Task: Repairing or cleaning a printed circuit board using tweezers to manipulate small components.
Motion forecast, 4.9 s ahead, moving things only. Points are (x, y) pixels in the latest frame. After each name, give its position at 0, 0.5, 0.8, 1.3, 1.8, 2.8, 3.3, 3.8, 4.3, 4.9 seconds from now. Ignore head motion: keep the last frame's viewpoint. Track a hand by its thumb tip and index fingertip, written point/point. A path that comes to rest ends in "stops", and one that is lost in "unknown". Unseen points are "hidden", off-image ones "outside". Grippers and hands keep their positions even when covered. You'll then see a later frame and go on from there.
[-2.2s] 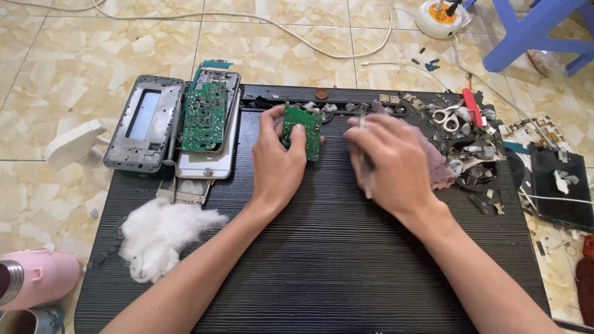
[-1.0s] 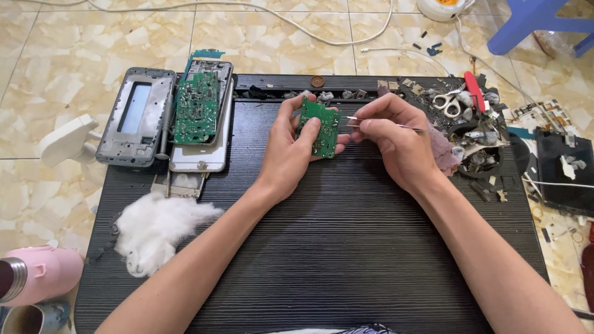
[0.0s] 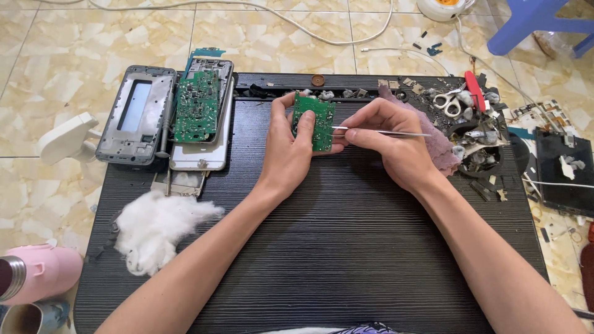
left hand: (302, 114)/(299, 94) (304, 114)/(300, 95) (312, 116)/(308, 94) (309, 117)/(301, 95) (312, 116)/(304, 93) (312, 112)/(302, 94) (314, 116)/(304, 97) (317, 116)/(306, 96) (318, 120)/(313, 97) (310, 118)/(306, 101)
right hand: (350, 135)/(352, 123) (348, 137)/(350, 126) (342, 140)/(347, 132) (347, 134)/(354, 129) (348, 133)/(353, 126) (346, 130)/(353, 127) (345, 131)/(351, 124) (346, 130)/(353, 124) (338, 139)/(347, 133) (345, 132)/(356, 127)

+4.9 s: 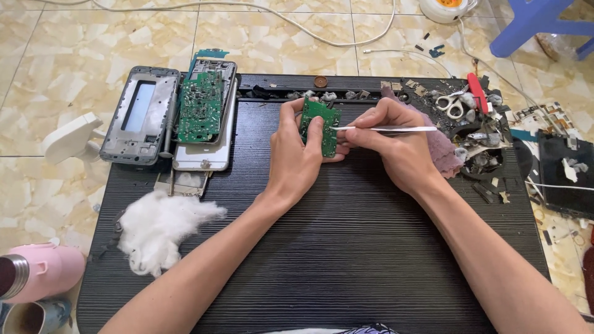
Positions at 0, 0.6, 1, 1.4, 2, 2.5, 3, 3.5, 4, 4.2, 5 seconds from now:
metal tweezers: (383, 130) (383, 130) (386, 131) (380, 136) (382, 142) (387, 129) (379, 134) (380, 141) (407, 124) (401, 125) (399, 122)
left hand: (314, 119)/(309, 101) (320, 119)/(313, 101) (318, 120)/(310, 102) (320, 119)/(313, 101) (315, 118)/(303, 101) (304, 112)/(295, 95) (315, 113)/(306, 96) (322, 112)/(312, 95) (314, 114)/(307, 101) (310, 113)/(305, 99) (310, 112)/(302, 100)
right hand: (348, 133)/(360, 128) (345, 135)/(358, 130) (350, 132)/(364, 128) (339, 138)/(352, 134) (341, 142)/(354, 138) (356, 129)/(368, 124) (343, 136)/(351, 128) (343, 133)/(352, 132) (373, 117)/(386, 120) (366, 121)/(378, 120) (365, 122)/(373, 118)

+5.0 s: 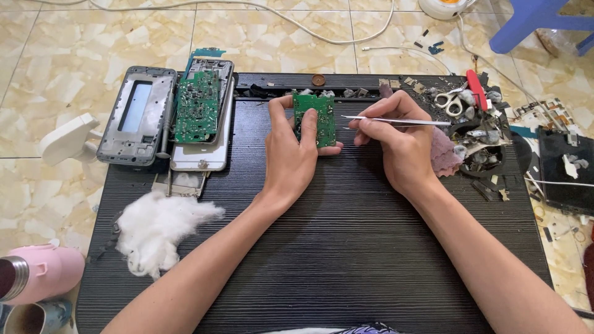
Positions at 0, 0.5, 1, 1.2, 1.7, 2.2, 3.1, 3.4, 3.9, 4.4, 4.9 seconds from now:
metal tweezers: (396, 121) (385, 124) (382, 123) (380, 125) (380, 124) (378, 123) (379, 127) (377, 126) (385, 131) (375, 130) (377, 130)
left hand: (306, 111)/(299, 99) (307, 112)/(300, 99) (311, 117)/(302, 104) (314, 116)/(304, 104) (307, 116)/(298, 106) (307, 116)/(299, 106) (307, 116)/(300, 105) (303, 115)/(293, 105) (296, 117)/(286, 109) stops
right hand: (362, 121)/(371, 116) (347, 131)/(357, 119) (342, 126)/(351, 119) (343, 125)/(349, 117) (344, 124)/(350, 120) (338, 123)/(347, 117) (334, 127)/(345, 122) (338, 133)/(347, 120) (349, 120)/(359, 115) (337, 136)/(346, 125) (342, 127)/(350, 122)

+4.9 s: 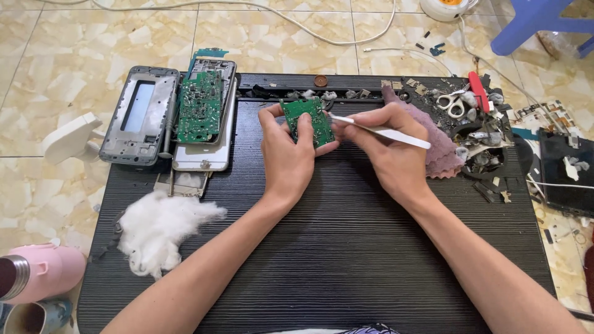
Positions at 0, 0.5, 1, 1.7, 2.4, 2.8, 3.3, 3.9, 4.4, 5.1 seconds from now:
small green circuit board: (308, 124) (308, 123) (305, 122) (302, 113) (307, 116) stops
metal tweezers: (379, 131) (373, 131) (389, 120) (385, 109) (381, 120) (378, 128) (382, 123) (380, 124) (381, 123) (383, 120)
left hand: (300, 116)/(287, 108) (299, 117)/(288, 108) (299, 118)/(287, 111) (302, 113)/(296, 106) (307, 115)/(299, 105) stops
right hand: (343, 128)/(351, 123) (338, 133)/(342, 124) (356, 112)/(368, 109) (365, 109)/(370, 101) (346, 124)/(354, 115) (339, 131)/(344, 120) (343, 125)/(347, 117) (337, 128)/(341, 117) (341, 126)/(345, 119) (345, 121)/(352, 113)

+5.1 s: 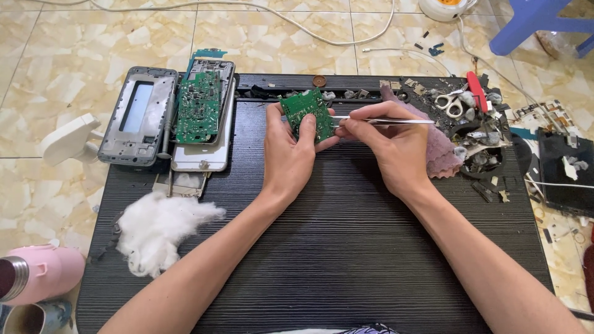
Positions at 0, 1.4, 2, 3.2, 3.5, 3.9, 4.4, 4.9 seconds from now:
metal tweezers: (381, 121) (381, 122) (378, 125) (372, 132) (376, 126) (386, 123) (388, 118) (384, 119)
right hand: (344, 122)/(350, 114) (344, 125)/(348, 118) (336, 130)/(339, 122) (333, 129)/(332, 127) (336, 130)/(337, 123) (342, 122)/(347, 116) (352, 117)/(357, 112) (349, 119)/(353, 112)

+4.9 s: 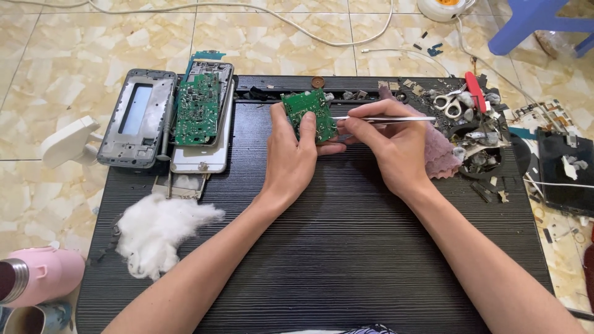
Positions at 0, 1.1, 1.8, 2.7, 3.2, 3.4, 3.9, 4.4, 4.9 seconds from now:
left hand: (304, 112)/(304, 106) (316, 116)/(317, 120) (315, 113)/(319, 117) (314, 113)/(321, 122) (312, 110)/(319, 122) (318, 110)/(324, 128) (314, 112)/(321, 119) (321, 119)/(323, 125) (316, 117)/(319, 125)
right hand: (348, 119)/(352, 112) (339, 123)/(347, 114) (336, 124)/(343, 115) (342, 121)/(350, 112) (338, 126)/(347, 120) (337, 136)/(344, 127) (341, 126)/(349, 118) (350, 114)/(355, 109) (331, 141)/(336, 130)

